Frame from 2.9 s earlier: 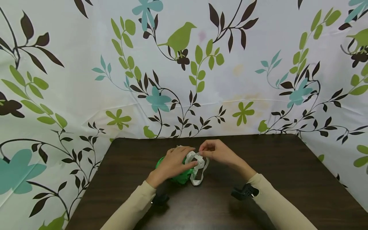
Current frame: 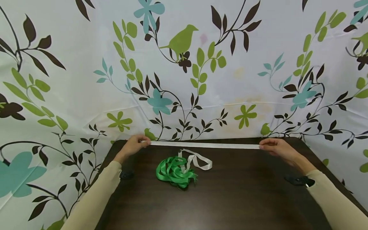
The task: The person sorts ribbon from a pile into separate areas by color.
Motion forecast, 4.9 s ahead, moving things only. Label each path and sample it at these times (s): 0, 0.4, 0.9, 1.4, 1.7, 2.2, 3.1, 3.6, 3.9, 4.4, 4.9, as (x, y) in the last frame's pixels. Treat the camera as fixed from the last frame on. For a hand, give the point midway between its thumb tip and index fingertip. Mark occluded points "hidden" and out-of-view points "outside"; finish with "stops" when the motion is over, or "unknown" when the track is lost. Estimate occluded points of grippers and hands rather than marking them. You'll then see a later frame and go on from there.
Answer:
white ribbon: (201, 162) (201, 162) (201, 162) (201, 162) (201, 162) (201, 162) (199, 164) (207, 169) (212, 165) (211, 152) (208, 143)
left hand: (147, 143) (149, 145) (148, 145) (141, 136) (157, 140) (187, 158) (187, 166) (204, 173) (201, 170) (180, 152) (156, 138)
right hand: (261, 147) (257, 142) (258, 144) (264, 140) (255, 143) (223, 159) (203, 172) (210, 172) (222, 166) (243, 154) (255, 150)

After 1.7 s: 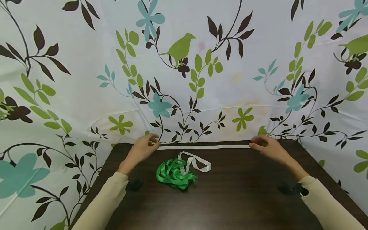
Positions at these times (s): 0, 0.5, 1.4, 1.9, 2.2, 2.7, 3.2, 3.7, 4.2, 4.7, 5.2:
white ribbon: (201, 164) (201, 164) (198, 165) (205, 169) (210, 165) (209, 152) (206, 144) (202, 147) (200, 151) stops
left hand: (157, 142) (186, 159) (186, 168) (203, 174) (200, 170) (179, 153) (157, 140) (147, 145) (141, 149) stops
right hand: (252, 144) (221, 160) (202, 174) (208, 172) (220, 166) (239, 155) (251, 151) (257, 152) (256, 154) (256, 152) (254, 152)

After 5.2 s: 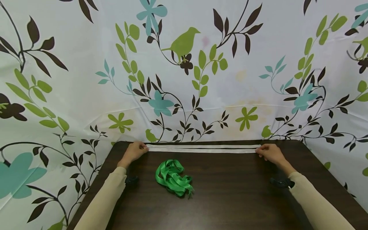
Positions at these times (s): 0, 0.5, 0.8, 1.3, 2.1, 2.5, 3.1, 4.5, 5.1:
green satin ribbon: hidden hidden hidden hidden (176, 177) (179, 179) (185, 198) (198, 176) (203, 166)
left hand: (143, 150) (141, 148) (138, 147) (162, 162) (168, 175) (176, 178) (180, 191) (166, 187) (168, 174)
right hand: (258, 152) (262, 150) (266, 149) (256, 149) (222, 162) (207, 168) (193, 186) (242, 168) (262, 156)

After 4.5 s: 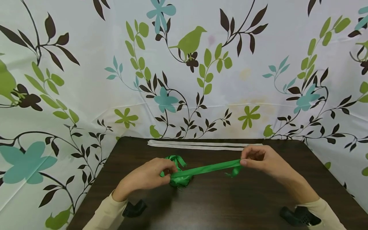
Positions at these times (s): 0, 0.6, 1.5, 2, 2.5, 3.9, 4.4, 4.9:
green satin ribbon: (201, 170) (206, 161) (221, 162) (226, 161) (230, 160) (242, 169) (245, 170) (245, 170)
left hand: (171, 180) (172, 167) (173, 171) (168, 164) (166, 157) (185, 167) (174, 163) (174, 177)
right hand: (244, 164) (264, 152) (283, 157) (291, 161) (296, 166) (309, 165) (319, 153) (269, 173)

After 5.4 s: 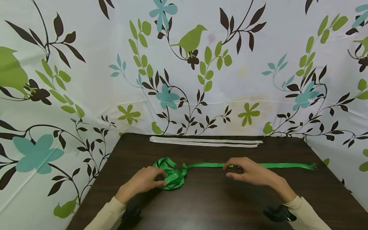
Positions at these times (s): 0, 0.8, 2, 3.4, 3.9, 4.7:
green satin ribbon: (171, 174) (165, 177) (170, 183) (214, 164) (226, 165) (228, 168)
green satin ribbon: hidden hidden (167, 202) (152, 199) (152, 195) (153, 195)
left hand: (164, 185) (158, 178) (150, 182) (136, 170) (143, 168) (134, 167)
right hand: (225, 176) (174, 182) (185, 187) (296, 156) (324, 159) (338, 168)

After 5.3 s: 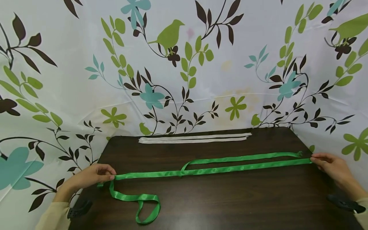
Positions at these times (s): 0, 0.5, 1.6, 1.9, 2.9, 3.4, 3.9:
green satin ribbon: (142, 199) (141, 197) (141, 197) (141, 197) (137, 199) (99, 192) hidden
left hand: (109, 179) (99, 181) (103, 179) (104, 181) (80, 195) (16, 172) unknown
right hand: (313, 159) (315, 158) (249, 159) (187, 181) (174, 183) (174, 184) (172, 181)

